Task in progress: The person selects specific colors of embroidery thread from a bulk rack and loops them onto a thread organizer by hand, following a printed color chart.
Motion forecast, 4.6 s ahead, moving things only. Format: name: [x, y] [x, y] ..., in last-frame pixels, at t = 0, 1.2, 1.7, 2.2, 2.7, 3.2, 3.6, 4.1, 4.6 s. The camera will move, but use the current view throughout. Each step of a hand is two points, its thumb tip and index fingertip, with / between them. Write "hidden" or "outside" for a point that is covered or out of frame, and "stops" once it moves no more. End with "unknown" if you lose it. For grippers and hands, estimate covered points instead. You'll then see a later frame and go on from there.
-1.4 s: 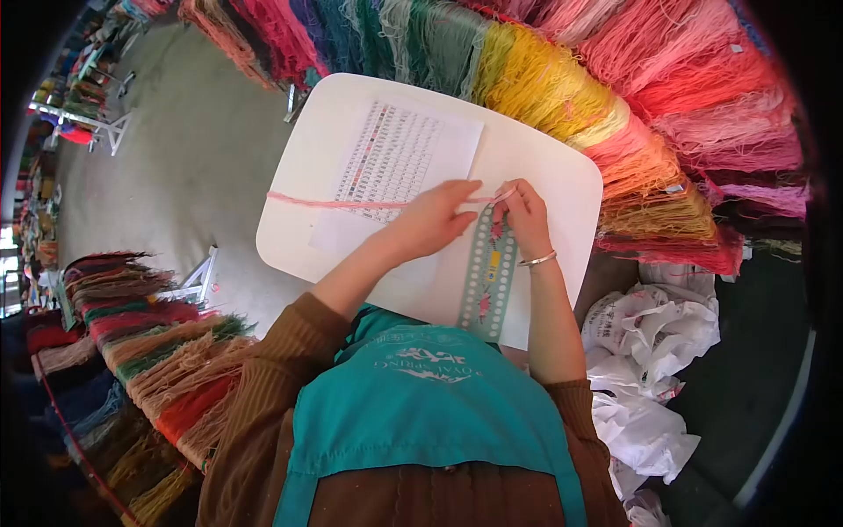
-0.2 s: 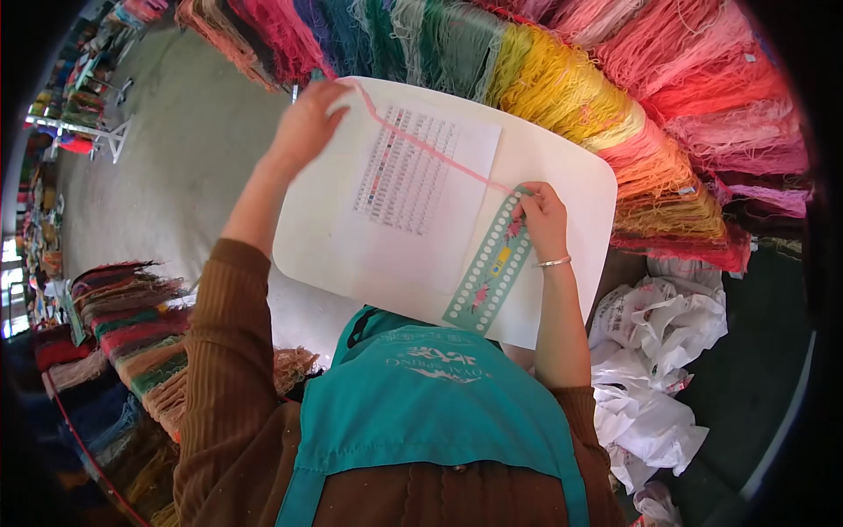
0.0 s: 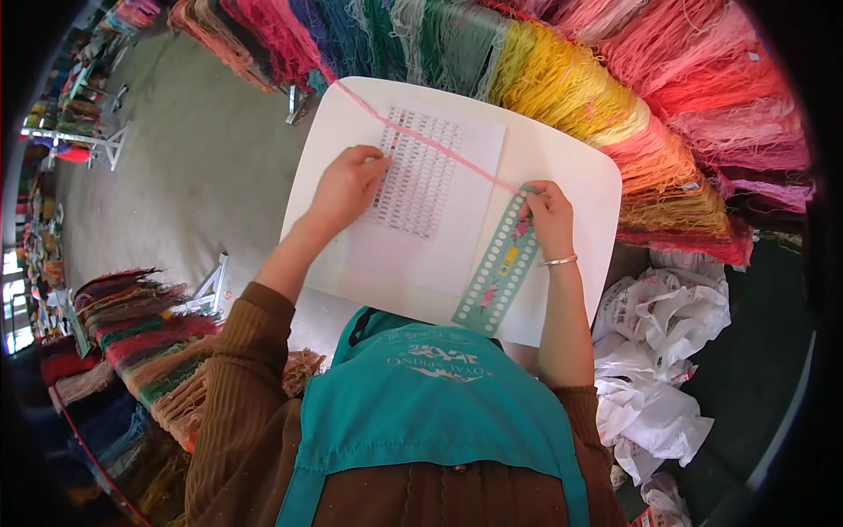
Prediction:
left hand: [376, 175]/[387, 163] [387, 189]/[401, 170] [393, 190]/[405, 172] stops
right hand: [529, 196]/[526, 188] [528, 195]/[526, 179] [567, 163]/[565, 160] [704, 85]/[700, 83] [735, 85]/[732, 82] [762, 141]/[762, 135] [759, 102]/[756, 95] [761, 84]/[756, 82] [767, 94]/[765, 91]

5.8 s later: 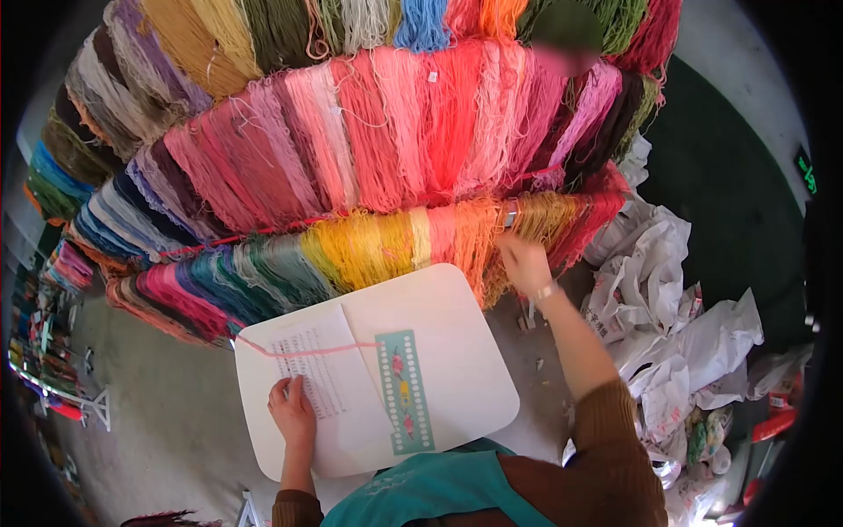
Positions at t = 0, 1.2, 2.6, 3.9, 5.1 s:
coral embroidery thread length: [498, 235] [650, 425] [652, 307] [621, 293] hidden
left hand: [301, 397]/[300, 380] [491, 363]/[503, 355] [562, 354]/[562, 360] [567, 305]/[570, 311] unknown
right hand: [503, 246]/[503, 247] [650, 431]/[645, 432] [733, 279]/[726, 285] [751, 217]/[748, 239] unknown

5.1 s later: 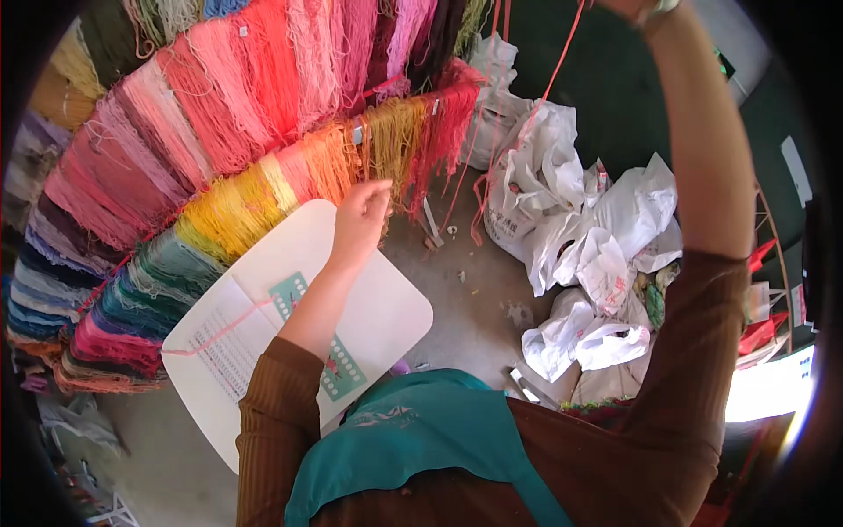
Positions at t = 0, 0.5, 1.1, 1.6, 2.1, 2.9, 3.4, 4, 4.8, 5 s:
green floral thread organizer card: [327, 353] [327, 353] [327, 353] [327, 353] [327, 353] [320, 333] stops
coral embroidery thread length: hidden [413, 178] [373, 222] [399, 245] [363, 273] [354, 276] [356, 275] [351, 276] [280, 304] [213, 347]

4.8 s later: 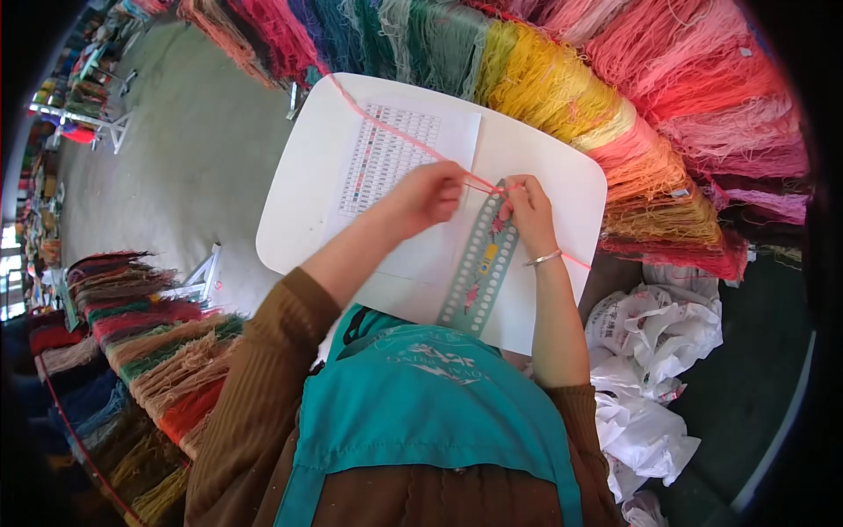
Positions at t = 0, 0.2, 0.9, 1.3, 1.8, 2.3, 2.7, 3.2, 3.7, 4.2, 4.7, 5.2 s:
coral embroidery thread length: [482, 186] [400, 146] [467, 141] stops
left hand: [463, 170]/[450, 181] [307, 102]/[290, 115] [344, 149]/[353, 139] [358, 180]/[368, 164] [358, 184]/[374, 165] stops
right hand: [507, 182]/[505, 186] [502, 190]/[505, 188] [504, 190]/[505, 186] [505, 189]/[505, 184] [504, 189]/[502, 183] [505, 187]/[505, 178] [519, 177]/[517, 168] [652, 43]/[647, 41] outside outside outside outside

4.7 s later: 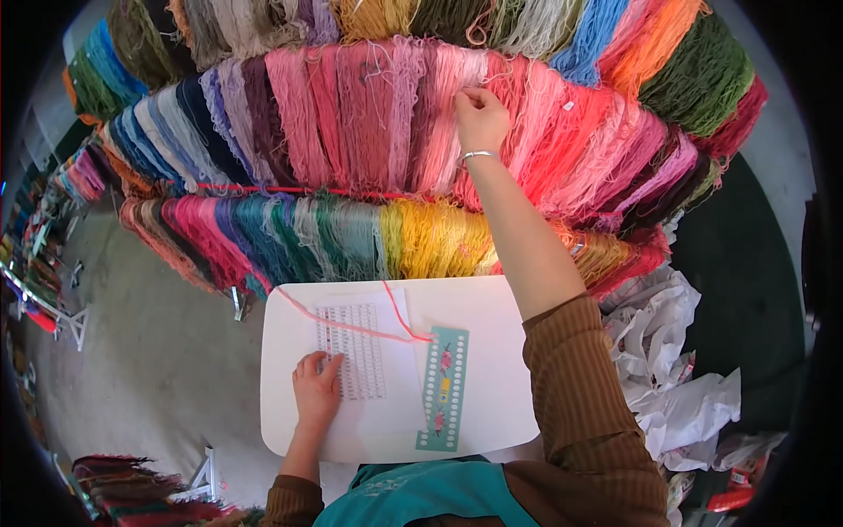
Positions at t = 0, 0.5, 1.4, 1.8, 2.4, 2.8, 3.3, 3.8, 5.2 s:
pale pink embroidery thread length: hidden hidden hidden [479, 112] [482, 125] [480, 128] [495, 144] [546, 247] [533, 378]
right hand: [461, 94]/[464, 93] [481, 115]/[480, 111] [482, 116]/[484, 115] [481, 112]/[483, 111] [490, 122]/[490, 125] [489, 126]/[489, 126] [498, 156]/[501, 156] [565, 304]/[569, 311] [530, 394]/[534, 361]

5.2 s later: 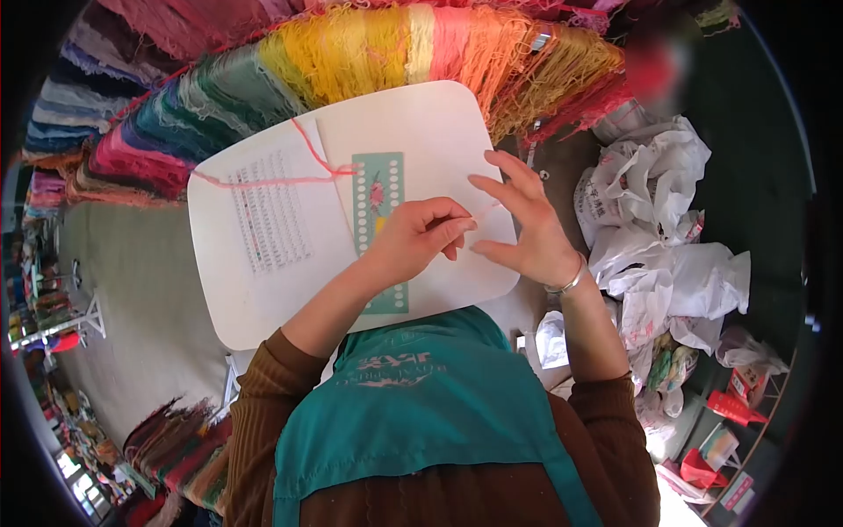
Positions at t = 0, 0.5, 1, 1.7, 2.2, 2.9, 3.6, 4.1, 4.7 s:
green floral thread organizer card: [379, 227] [379, 227] [382, 231] [396, 233] [392, 235] [393, 233] stops
pale pink embroidery thread length: [485, 211] [442, 221] [440, 206] [438, 204] [430, 198] [408, 200] [192, 196] [219, 181] [219, 181]
left hand: [463, 225]/[467, 231] [373, 208]/[382, 211] [342, 193]/[349, 184] [353, 190]/[361, 186] [342, 195]/[347, 202] [341, 183]/[342, 194] [110, 201]/[112, 199] [230, 234]/[231, 217] [232, 251]/[229, 232]
right hand: [482, 235]/[478, 183] [386, 216]/[380, 198] [368, 175]/[367, 176] [364, 184]/[366, 182] [353, 190]/[366, 178] [355, 169]/[355, 163] [362, 177]/[363, 165] [364, 173]/[366, 161] [370, 174]/[376, 154]

